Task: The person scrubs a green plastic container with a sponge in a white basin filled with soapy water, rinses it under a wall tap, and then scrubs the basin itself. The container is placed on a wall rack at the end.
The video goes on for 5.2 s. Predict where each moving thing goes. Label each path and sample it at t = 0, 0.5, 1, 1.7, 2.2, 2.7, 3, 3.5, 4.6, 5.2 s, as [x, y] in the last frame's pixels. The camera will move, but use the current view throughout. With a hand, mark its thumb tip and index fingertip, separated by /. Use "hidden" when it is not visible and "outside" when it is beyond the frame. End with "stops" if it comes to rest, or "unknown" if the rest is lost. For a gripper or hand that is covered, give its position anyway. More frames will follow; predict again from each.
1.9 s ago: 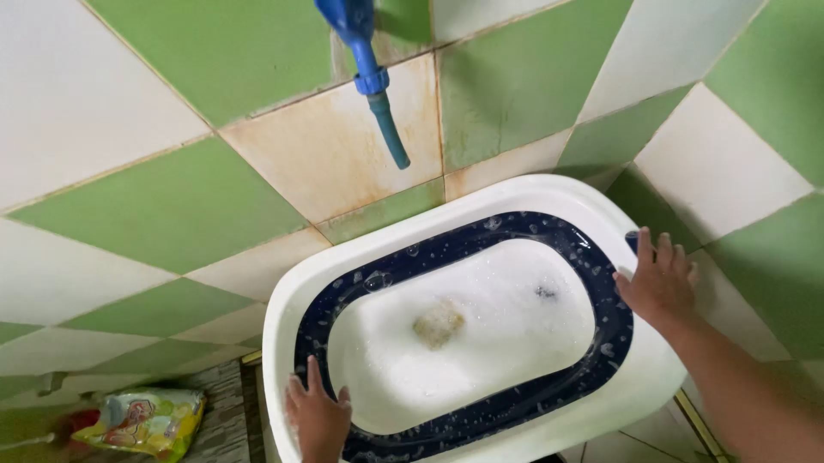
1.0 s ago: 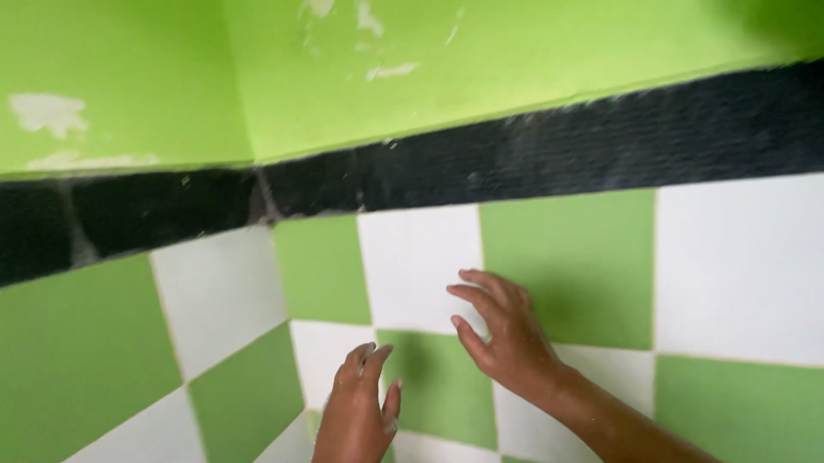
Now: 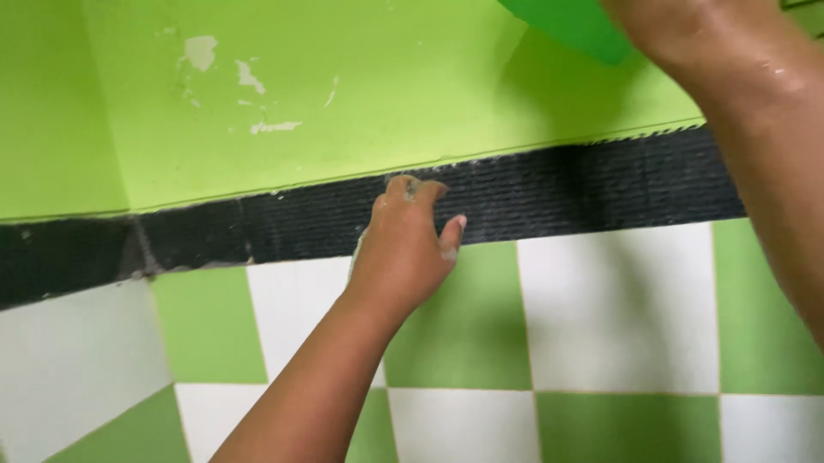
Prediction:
green plastic container: [460, 127] [285, 233] outside outside outside outside outside outside outside outside
left hand: [459, 225]/[438, 192] [262, 390]/[201, 320] outside outside outside outside outside outside outside outside

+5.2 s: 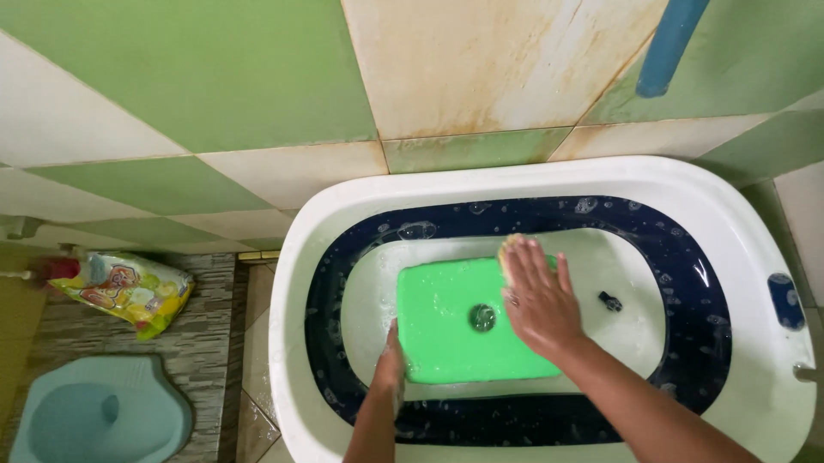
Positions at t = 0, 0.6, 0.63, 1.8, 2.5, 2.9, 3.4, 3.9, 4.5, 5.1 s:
green plastic container: [479, 320] [478, 331] [479, 335] [452, 357] [441, 384] [454, 412] [500, 459] [494, 455] [506, 460] outside
yellow scouring sponge: [511, 253] [557, 280] [559, 282] [458, 320] [466, 327] [556, 286] outside [781, 430] outside outside
left hand: [390, 317]/[393, 329] [383, 296]/[384, 301] [381, 297]/[382, 301] [432, 343]/[465, 363] [483, 373]/[488, 370] [486, 359]/[488, 396] [511, 374]/[552, 441] [496, 368]/[513, 434] [523, 371]/[516, 420] [530, 389]/[557, 454]
right hand: [500, 293]/[500, 251] [568, 322]/[557, 292] [566, 312]/[559, 290] [498, 362]/[472, 330] [493, 327]/[460, 302] [566, 273]/[550, 268] outside outside/[717, 350] outside/[652, 379] outside

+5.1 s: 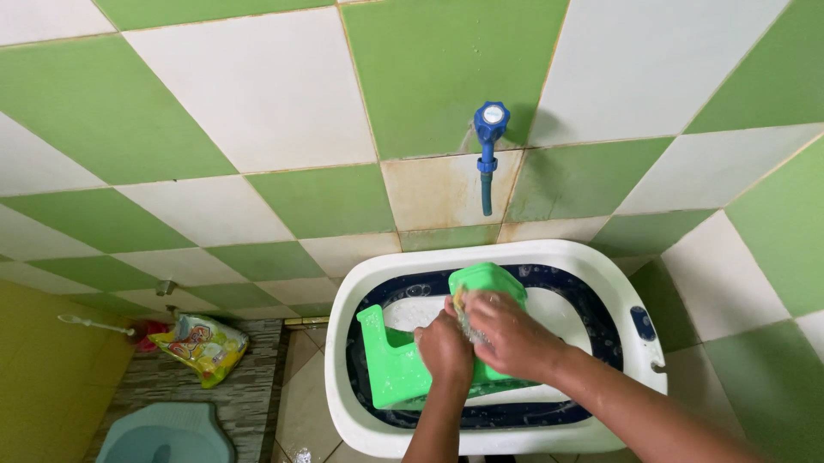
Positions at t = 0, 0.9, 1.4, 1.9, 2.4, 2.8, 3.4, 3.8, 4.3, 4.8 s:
green plastic container: [444, 345] [449, 338] [474, 331] [480, 323] [476, 334] [485, 339] [532, 331] [564, 365] [525, 342] [510, 321]
yellow scouring sponge: [466, 315] [467, 277] [494, 259] [508, 257] [506, 263] [507, 275] [571, 260] [533, 262] [506, 291] [516, 248]
left hand: [452, 302]/[465, 331] [460, 293]/[465, 316] [442, 289]/[449, 323] [416, 294]/[432, 322] [410, 301]/[427, 327] [424, 299]/[434, 331] [451, 302]/[467, 315] [522, 300]/[511, 303] [475, 281]/[476, 304] [470, 277]/[470, 297]
right hand: [477, 338]/[476, 327] [471, 286]/[466, 274] [490, 262]/[481, 245] [509, 270]/[483, 241] [517, 280]/[487, 253] [518, 292]/[485, 254] [573, 252]/[566, 260] [531, 264]/[527, 248] [525, 305]/[504, 281] [518, 262]/[510, 234]

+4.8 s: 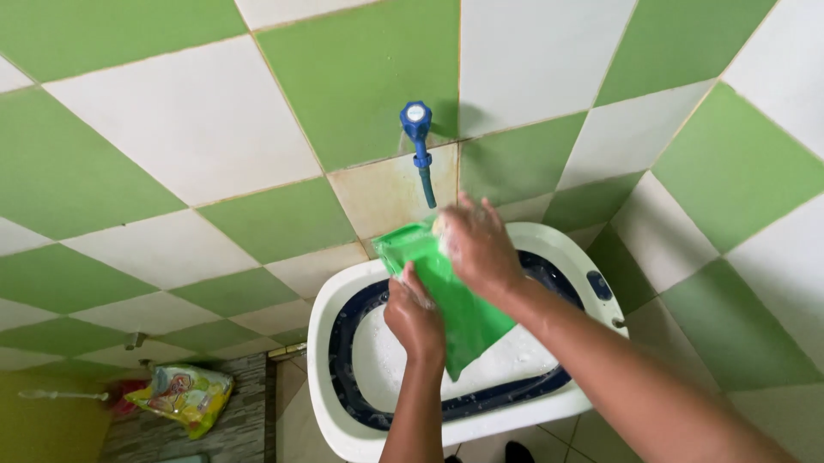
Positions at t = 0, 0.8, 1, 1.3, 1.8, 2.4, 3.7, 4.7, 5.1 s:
green plastic container: [451, 298] [440, 340] [442, 334] [435, 324] [431, 319] [430, 320] [436, 314] [421, 338] [424, 331]
yellow scouring sponge: [443, 231] [446, 297] [427, 285] [482, 279] [483, 254] hidden [510, 237] [449, 298] [445, 298]
left hand: [407, 264]/[413, 283] [411, 292]/[407, 305] [394, 281]/[401, 302] [369, 281]/[377, 300] [360, 285]/[376, 307] [374, 272]/[385, 284] [440, 286]/[437, 296] [429, 285]/[442, 303] [423, 287]/[436, 312]
right hand: [447, 244]/[435, 220] [443, 300]/[438, 290] [423, 292]/[416, 281] [475, 285]/[476, 280] [478, 261]/[482, 260] [474, 274]/[462, 253] [506, 205]/[496, 209] [456, 310]/[457, 311] [450, 308]/[442, 310]

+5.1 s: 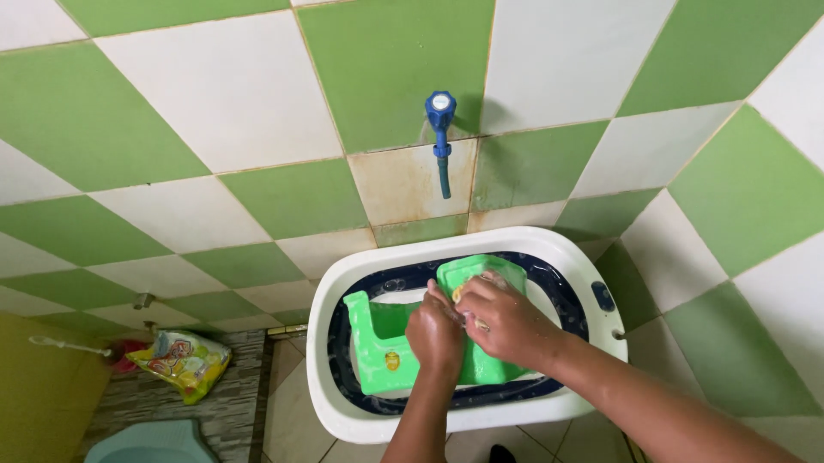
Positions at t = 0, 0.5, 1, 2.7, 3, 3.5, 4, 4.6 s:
green plastic container: [435, 328] [428, 333] [431, 342] [460, 301] [437, 284] [453, 301] [460, 306] [488, 290]
yellow scouring sponge: [462, 296] [485, 250] [471, 271] [461, 253] [495, 258] [486, 235] [487, 226] [442, 282]
left hand: [438, 284]/[448, 311] [443, 302]/[443, 330] [436, 302]/[434, 330] [376, 290]/[399, 297] [372, 290]/[396, 299] [362, 296]/[394, 300] [378, 289]/[402, 294] [393, 276]/[409, 283]
right hand: [467, 306]/[459, 308] [484, 247]/[486, 247] [472, 276]/[454, 268] [465, 264]/[448, 226] [492, 273]/[475, 235] [480, 254]/[473, 207] [482, 241]/[471, 204] [453, 285]/[427, 246]

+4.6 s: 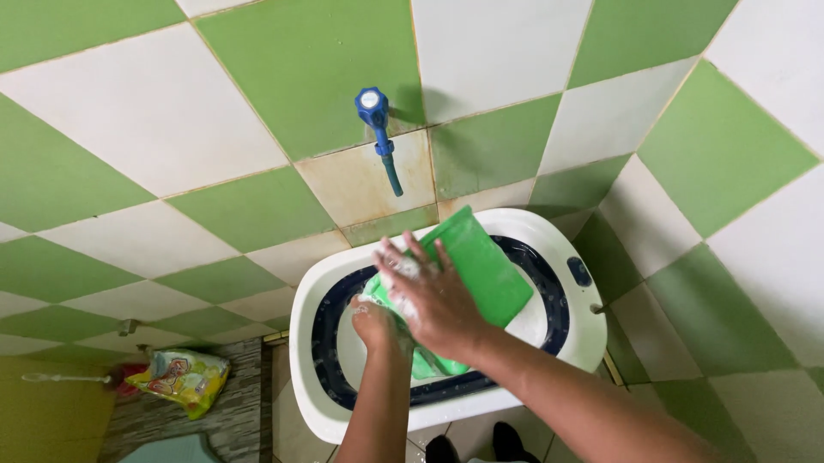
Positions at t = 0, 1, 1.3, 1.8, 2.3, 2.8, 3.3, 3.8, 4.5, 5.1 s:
green plastic container: [457, 286] [467, 297] [446, 300] [438, 294] [434, 281] [436, 288] [441, 313] [438, 304] [434, 323] [457, 292]
yellow scouring sponge: [402, 286] [414, 266] [512, 247] [428, 277] [419, 313] [426, 336] [489, 214] [463, 203] [442, 253] [498, 225]
left hand: [358, 282]/[379, 286] [388, 251]/[397, 280] [347, 263]/[368, 271] [348, 253]/[364, 276] [318, 255]/[339, 268] [331, 242]/[342, 286] [306, 227]/[332, 260] [462, 278]/[453, 288] [436, 266]/[435, 280] [378, 277]/[396, 273]
right hand: [414, 287]/[382, 251] [425, 274]/[398, 236] [514, 264]/[494, 222] [420, 278]/[419, 272] [411, 307]/[415, 305] [423, 321]/[412, 318] [480, 211]/[478, 203] [452, 190]/[468, 189] [441, 260]/[435, 253] [487, 217]/[492, 216]

